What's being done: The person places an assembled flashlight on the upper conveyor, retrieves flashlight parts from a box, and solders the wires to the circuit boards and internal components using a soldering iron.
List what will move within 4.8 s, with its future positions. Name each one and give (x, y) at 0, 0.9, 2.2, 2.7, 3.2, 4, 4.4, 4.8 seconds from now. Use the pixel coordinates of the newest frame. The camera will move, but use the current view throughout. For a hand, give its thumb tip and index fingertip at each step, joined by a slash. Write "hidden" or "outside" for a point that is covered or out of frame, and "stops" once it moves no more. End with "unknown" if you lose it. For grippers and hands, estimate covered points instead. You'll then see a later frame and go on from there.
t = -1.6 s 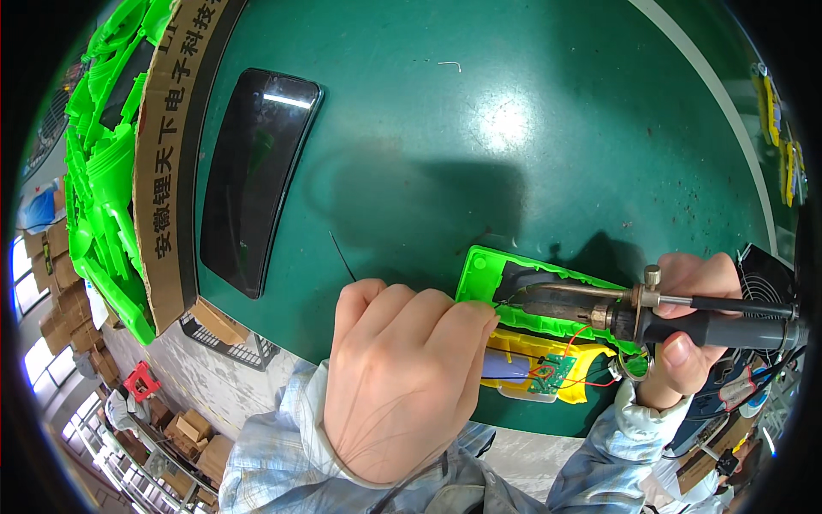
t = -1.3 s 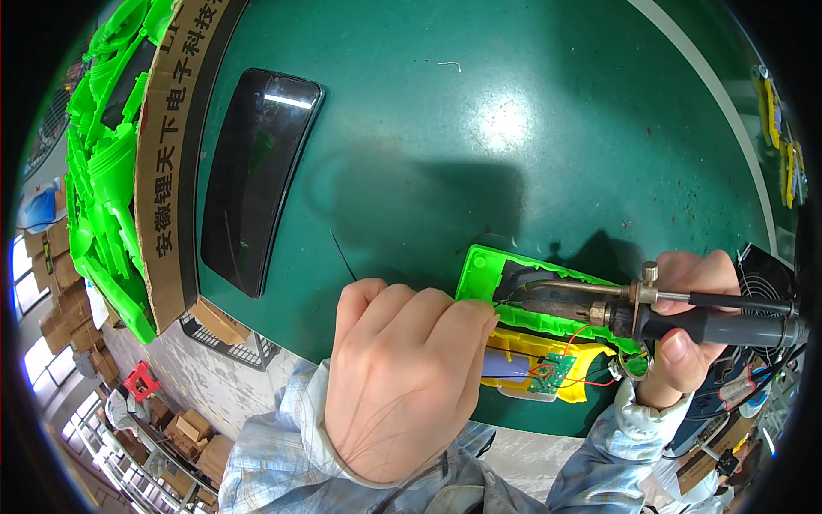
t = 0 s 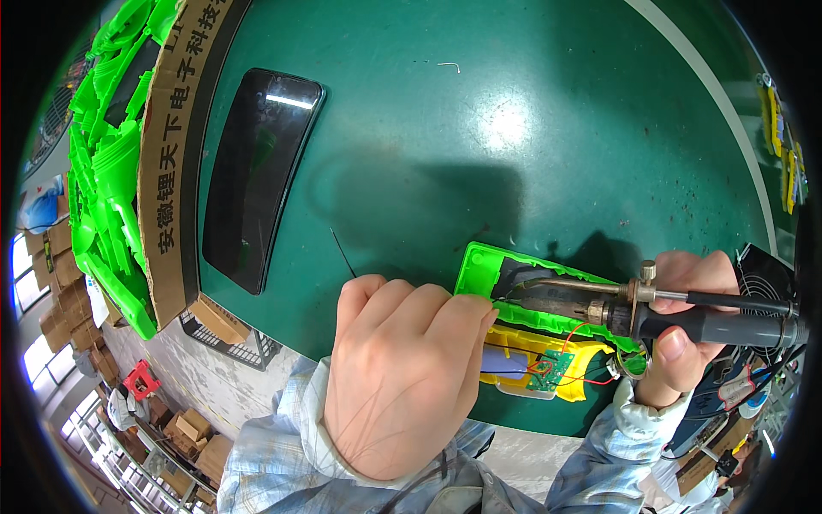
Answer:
right hand: (655, 357)/(666, 301) (650, 344)/(659, 298) (651, 347)/(660, 298) (651, 345)/(659, 295) (661, 347)/(672, 291) (658, 345)/(667, 293) (661, 340)/(669, 288) (664, 346)/(672, 290)

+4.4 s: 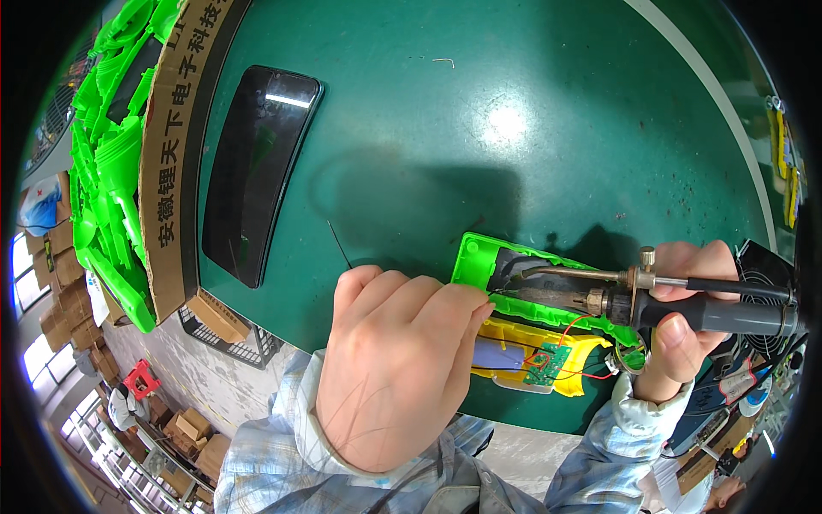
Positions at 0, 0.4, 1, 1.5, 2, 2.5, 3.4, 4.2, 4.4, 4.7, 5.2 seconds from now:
soldering iron with solder feeder: (635, 306) (638, 308) (774, 327) (742, 289) (733, 280) (721, 302) (706, 296) (705, 284) (705, 279) (713, 293) (715, 262)
green flashlight shell with solar panel: (550, 288) (553, 288) (592, 341) (588, 396) (580, 430) hidden hidden hidden hidden hidden hidden
yellow flashlight body with battery and circuit board: (529, 357) (529, 357) (529, 357) (529, 357) (547, 393) (747, 112) (754, 99) stops
yellow flashlight body with battery and circuit board: hidden hidden hidden hidden hidden hidden hidden hidden outside (567, 220) (555, 265)
left hand: (467, 307)/(464, 308) (465, 310)/(466, 306) (525, 274)/(544, 244) (556, 312)/(535, 246) (495, 378)/(546, 337) (675, 90)/(678, 8) unknown

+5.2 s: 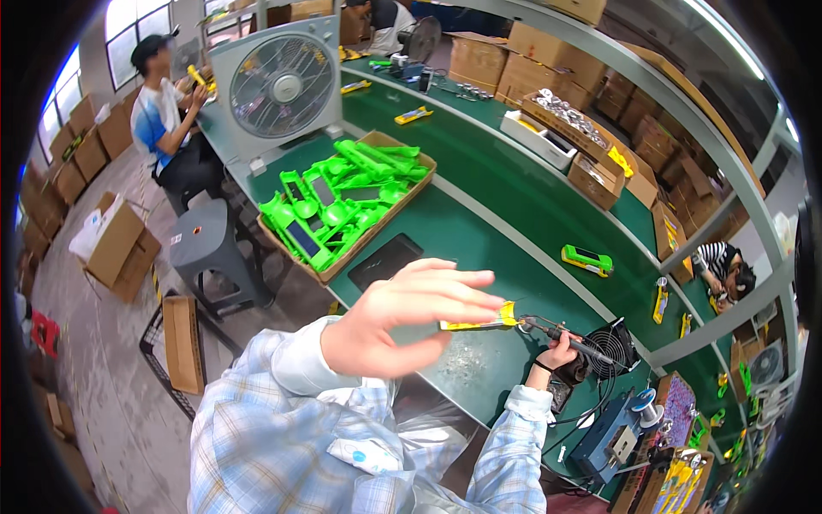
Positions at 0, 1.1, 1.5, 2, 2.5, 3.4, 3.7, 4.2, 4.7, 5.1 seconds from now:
soldering iron with solder feeder: (560, 335) (550, 354) (551, 352) (552, 360) (553, 363) (537, 366) (548, 362) (563, 331) (553, 335) (563, 337)
left hand: (438, 334)/(486, 317) (257, 429)/(270, 407) (246, 339)/(299, 336) (228, 332)/(284, 335) (324, 291)/(338, 283) (451, 338)/(455, 312) (433, 315)/(445, 314) (482, 328)/(485, 325) (479, 335)/(482, 327) (483, 337)/(482, 328)
right hand: (567, 333)/(566, 333) (563, 354)/(558, 355) (564, 350)/(555, 354) (563, 356)/(556, 359) (563, 360)/(557, 362) (551, 366)/(545, 365) (562, 362)/(557, 361) (573, 334)/(569, 331) (566, 338)/(561, 334) (574, 339)/(570, 336)

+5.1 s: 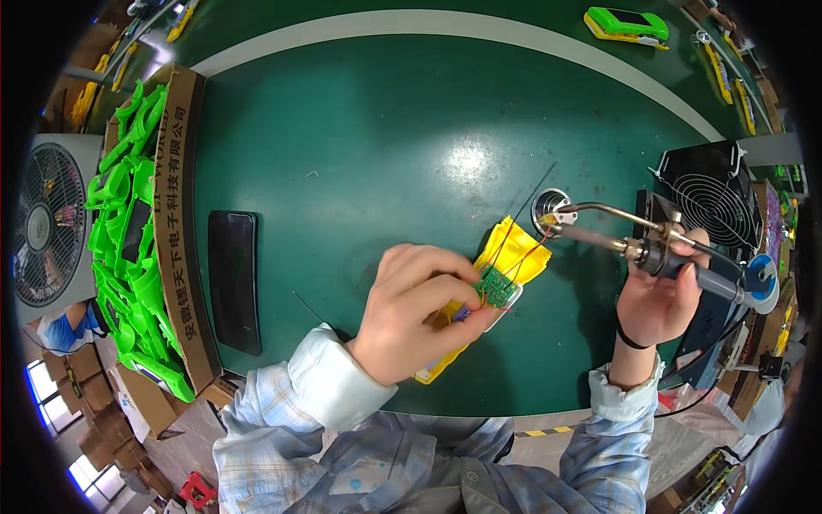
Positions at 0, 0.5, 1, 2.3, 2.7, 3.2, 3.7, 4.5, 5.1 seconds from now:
soldering iron with solder feeder: (658, 257) (660, 264) (660, 281) (643, 305) (638, 310) (633, 339) (604, 332) stops
yellow flashlight body with battery and circuit board: (478, 302) (486, 313) (474, 317) (477, 316) (476, 320) (474, 316) (469, 315) (476, 314) (476, 314)
left hand: (477, 313)/(465, 305) (470, 348)/(475, 327) (441, 342)/(454, 323) (460, 330)/(471, 308) (462, 349)/(466, 335) (453, 337)/(457, 332) (450, 329)/(452, 329) stops
right hand: (689, 273)/(671, 246) (698, 274)/(676, 246) (698, 298)/(683, 272) (684, 328)/(667, 288) (677, 331)/(670, 302) (649, 376)/(670, 333) (626, 367)/(646, 324) (624, 372)/(641, 326) (622, 369)/(637, 325)

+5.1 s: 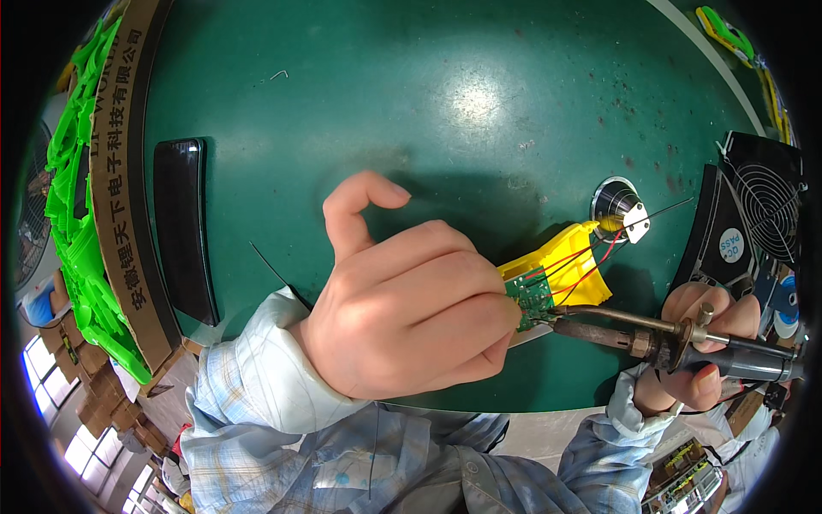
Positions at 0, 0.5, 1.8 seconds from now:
right hand: (690, 399)/(708, 340) (687, 396)/(707, 330) (710, 361)/(710, 313)

